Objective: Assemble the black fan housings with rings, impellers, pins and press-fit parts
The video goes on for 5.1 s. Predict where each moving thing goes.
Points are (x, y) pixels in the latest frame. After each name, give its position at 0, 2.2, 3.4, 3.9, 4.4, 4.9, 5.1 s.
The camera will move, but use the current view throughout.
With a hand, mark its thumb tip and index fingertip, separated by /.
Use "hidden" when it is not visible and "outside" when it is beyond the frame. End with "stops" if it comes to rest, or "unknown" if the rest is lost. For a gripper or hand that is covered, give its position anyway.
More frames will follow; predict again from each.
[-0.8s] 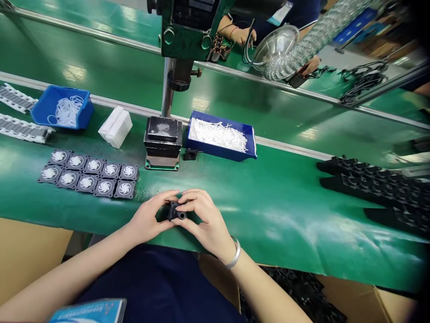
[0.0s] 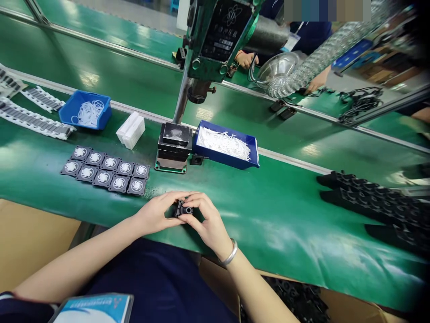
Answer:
black fan housing with white impeller: (179, 209) (177, 126) (380, 220) hidden hidden hidden hidden
black cover with tube socket: (186, 210) (179, 117) (387, 217) hidden hidden hidden hidden
black fan housing with white impeller: (137, 186) (137, 186) (137, 186) (137, 186) (138, 187) (140, 188) (157, 201)
black cover with tube socket: (197, 160) (197, 160) (197, 160) (197, 160) (196, 156) (195, 198) (194, 197)
left hand: (184, 218)/(189, 196) (185, 126)/(179, 110) (230, 219)/(240, 209) (230, 220)/(241, 214) (173, 198)/(180, 183) (141, 191)/(145, 181) (158, 207)/(163, 190)

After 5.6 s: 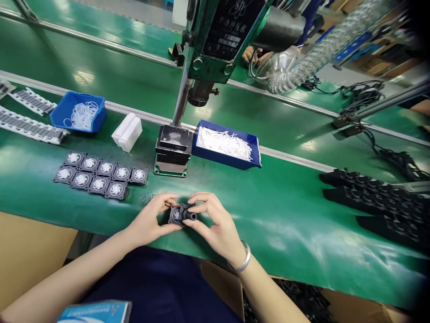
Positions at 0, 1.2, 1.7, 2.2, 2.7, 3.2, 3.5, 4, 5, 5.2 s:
black fan housing with white impeller: (176, 215) (172, 190) (175, 127) (176, 129) (207, 170) (320, 207) (385, 220) hidden hidden hidden
black cover with tube socket: (188, 214) (175, 184) (177, 120) (178, 122) (207, 164) (322, 202) (392, 216) hidden hidden hidden
left hand: (178, 225)/(178, 199) (174, 199)/(177, 179) (185, 132)/(180, 115) (187, 131)/(181, 116) (210, 171)/(215, 158) (239, 213)/(248, 201) (237, 213)/(245, 205) (238, 211)/(244, 204) (240, 215)/(241, 210) (240, 214)/(242, 210)
right hand: (187, 218)/(191, 213) (207, 188)/(210, 171) unknown

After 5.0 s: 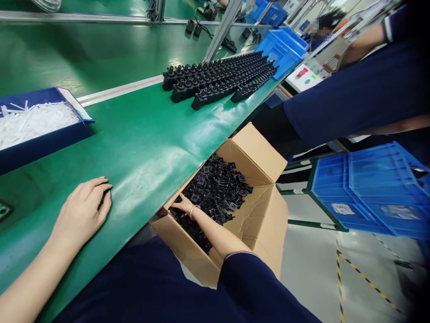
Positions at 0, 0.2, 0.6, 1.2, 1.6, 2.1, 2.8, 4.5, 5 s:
handful of black plastic covers: hidden hidden (179, 205) (226, 167) (101, 177) (92, 169) (67, 171) (82, 172) (82, 172)
left hand: (111, 195)/(112, 188) (110, 194)/(112, 188) (110, 194)/(112, 187) (123, 202)/(99, 171) (121, 200)/(61, 167) (105, 181)/(45, 158) (112, 188)/(112, 170) unknown

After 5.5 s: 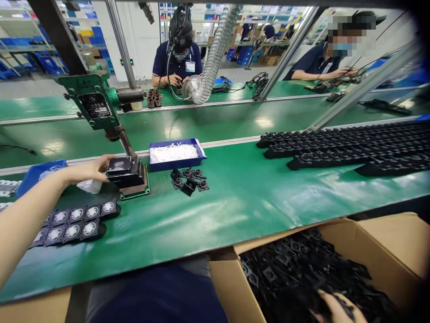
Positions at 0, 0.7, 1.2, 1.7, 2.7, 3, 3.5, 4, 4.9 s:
black cover with tube socket: hidden hidden hidden hidden (212, 174) (211, 176) (217, 172) (198, 191) (168, 215)
handful of black plastic covers: hidden (219, 176) (205, 174) (205, 178) (203, 182) stops
left hand: (116, 178)/(118, 159) (128, 185)/(125, 163) (129, 182)/(123, 159) (132, 178)/(124, 158) (128, 171)/(124, 155) (132, 171)/(130, 159) (113, 161)/(103, 141) (122, 143)/(116, 137) (113, 213)/(114, 205)

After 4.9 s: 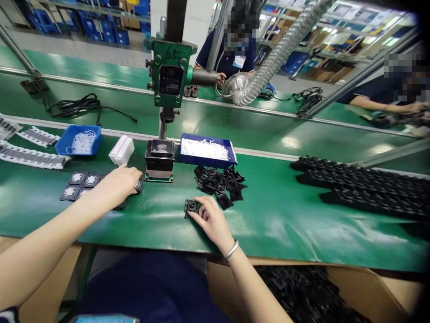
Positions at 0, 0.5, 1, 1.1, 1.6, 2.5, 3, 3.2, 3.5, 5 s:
black fan housing with white impeller: (138, 184) (167, 208) (170, 211) (169, 210) (166, 212) (155, 148) (158, 139) (160, 139) (160, 139) (335, 189)
black cover with tube socket: (191, 207) (189, 212) (184, 206) (178, 207) (168, 207) (154, 142) (158, 134) (161, 132) (162, 132) (339, 185)
press lever with red knob: (218, 34) (218, 34) (218, 34) (218, 34) (218, 34) (218, 34) (263, 27) (301, 20) outside hidden
left hand: (138, 190)/(140, 182) (169, 215)/(170, 197) (170, 219)/(169, 199) (169, 219)/(168, 199) (168, 220)/(169, 199) (159, 152)/(155, 139) (165, 142)/(161, 131) (165, 142)/(161, 131) (166, 140)/(159, 130) (220, 219)/(232, 213)
right hand: (192, 211)/(193, 201) (184, 219)/(190, 203) (182, 210)/(186, 206) (176, 211)/(179, 206) (165, 213)/(167, 207) (216, 64)/(234, 27) unknown

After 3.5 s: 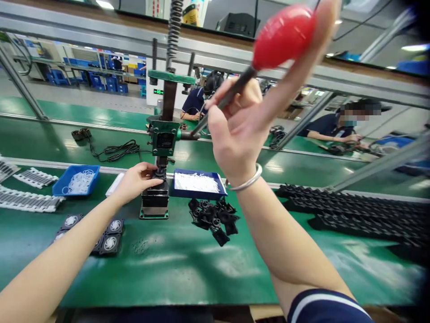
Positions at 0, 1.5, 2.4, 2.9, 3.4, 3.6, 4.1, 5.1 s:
black fan housing with white impeller: (158, 178) (320, 218) hidden hidden hidden hidden hidden hidden
black cover with tube socket: (160, 172) (321, 214) hidden hidden hidden hidden hidden hidden
black fan housing with white impeller: (111, 243) (111, 243) (111, 243) (112, 244) (151, 254) (163, 258) (158, 258) (156, 194)
black cover with tube socket: hidden hidden (240, 218) (214, 238) (176, 244) (177, 243) (161, 251) (157, 188)
press lever with red knob: (232, 92) hidden (200, 110) stops
left hand: (163, 180)/(157, 170) (219, 259)/(231, 251) (208, 264)/(222, 260) (113, 249)/(121, 223) (154, 263)/(153, 232) (166, 267)/(162, 236) (165, 266)/(161, 236) (161, 203)/(158, 188)
right hand: (207, 108)/(284, 46) (321, 214)/(331, 216) (236, 218)/(234, 213) (208, 226)/(207, 229) (175, 250)/(177, 238) (175, 246)/(178, 242) (157, 259)/(160, 252) (191, 164)/(196, 147)

